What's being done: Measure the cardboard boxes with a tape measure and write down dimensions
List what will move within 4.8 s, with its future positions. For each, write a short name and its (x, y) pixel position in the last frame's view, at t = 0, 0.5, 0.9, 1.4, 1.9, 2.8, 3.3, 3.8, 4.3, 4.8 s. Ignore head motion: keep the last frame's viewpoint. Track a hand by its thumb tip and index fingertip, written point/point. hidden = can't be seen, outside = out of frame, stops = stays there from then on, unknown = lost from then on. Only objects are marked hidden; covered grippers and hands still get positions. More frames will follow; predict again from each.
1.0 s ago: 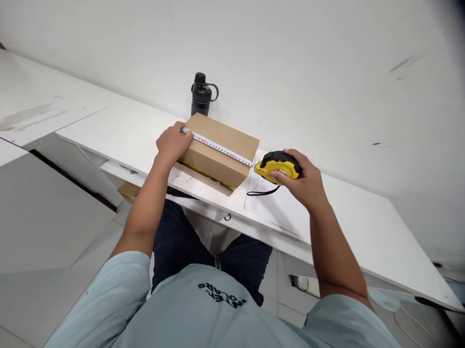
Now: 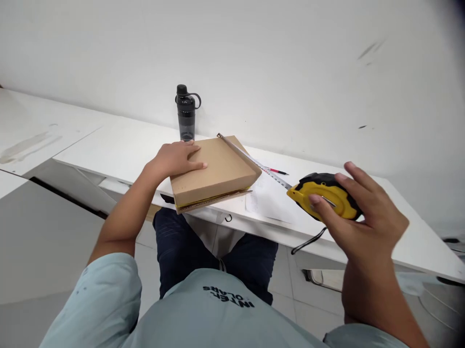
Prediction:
brown cardboard box: (214, 172) (208, 187) (207, 187) (208, 187) (207, 189) (208, 190) (209, 192) (208, 190) (208, 186) (206, 179)
yellow and black tape measure: (325, 197) (280, 180) (295, 171) (307, 167) (286, 161) (270, 162) (282, 168) (280, 171) (292, 174) (320, 189)
left hand: (207, 164)/(201, 149) (197, 150)/(189, 138) (204, 160)/(191, 132) (203, 160)/(200, 139) (206, 160)/(203, 144) (207, 160)/(207, 149) (208, 160)/(206, 147) (207, 159)/(206, 145) (209, 159)/(209, 157) (235, 199)/(242, 166)
right hand: (308, 196)/(337, 172) (270, 185)/(277, 165) (287, 179)/(330, 143) (301, 172)/(356, 133) (283, 159)/(292, 139) (270, 154)/(273, 147) (285, 159)/(288, 154) (284, 165)/(288, 157) (299, 166)/(301, 161) (330, 180)/(330, 178)

